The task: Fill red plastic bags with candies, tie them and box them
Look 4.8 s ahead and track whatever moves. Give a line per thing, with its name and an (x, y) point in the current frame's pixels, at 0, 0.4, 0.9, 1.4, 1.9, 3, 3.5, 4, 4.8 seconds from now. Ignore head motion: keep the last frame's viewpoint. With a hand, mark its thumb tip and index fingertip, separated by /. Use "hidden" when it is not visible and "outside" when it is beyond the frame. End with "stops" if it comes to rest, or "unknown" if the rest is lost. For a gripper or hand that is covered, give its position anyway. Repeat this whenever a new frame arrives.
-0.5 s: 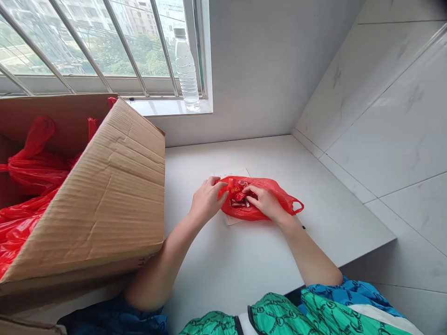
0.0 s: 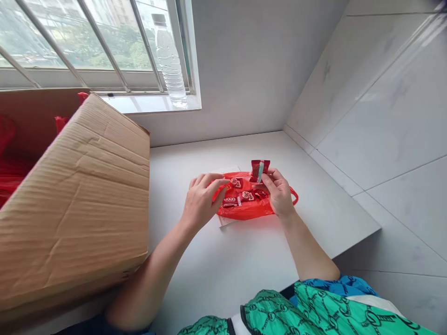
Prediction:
red plastic bag: (249, 198) (244, 196) (248, 198) (248, 198) (248, 198) (250, 197) (250, 197) (251, 197) (263, 176)
dark red candy packet: (259, 170) (272, 169) (241, 194) (240, 187) (238, 191) hidden hidden hidden hidden
left hand: (225, 189)/(230, 185) (236, 210)/(236, 216) (237, 193)/(237, 190) (234, 191)/(233, 184) (234, 194)/(231, 192) (223, 191)/(225, 192) (227, 191)/(229, 186) (213, 185)/(208, 185) (205, 121)/(199, 125)
right hand: (264, 176)/(259, 173) (274, 175)/(273, 173) (248, 192)/(241, 186) (245, 196)/(243, 185) (243, 197)/(244, 190) (265, 196)/(259, 194) (247, 191)/(239, 184) (294, 192)/(298, 186) (309, 114)/(293, 107)

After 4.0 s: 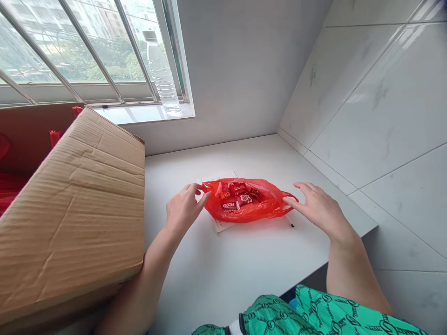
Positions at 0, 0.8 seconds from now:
red plastic bag: (246, 202) (253, 182)
left hand: (208, 192)/(203, 192) (194, 132)/(190, 135)
right hand: (288, 195)/(291, 189) (293, 121)/(279, 114)

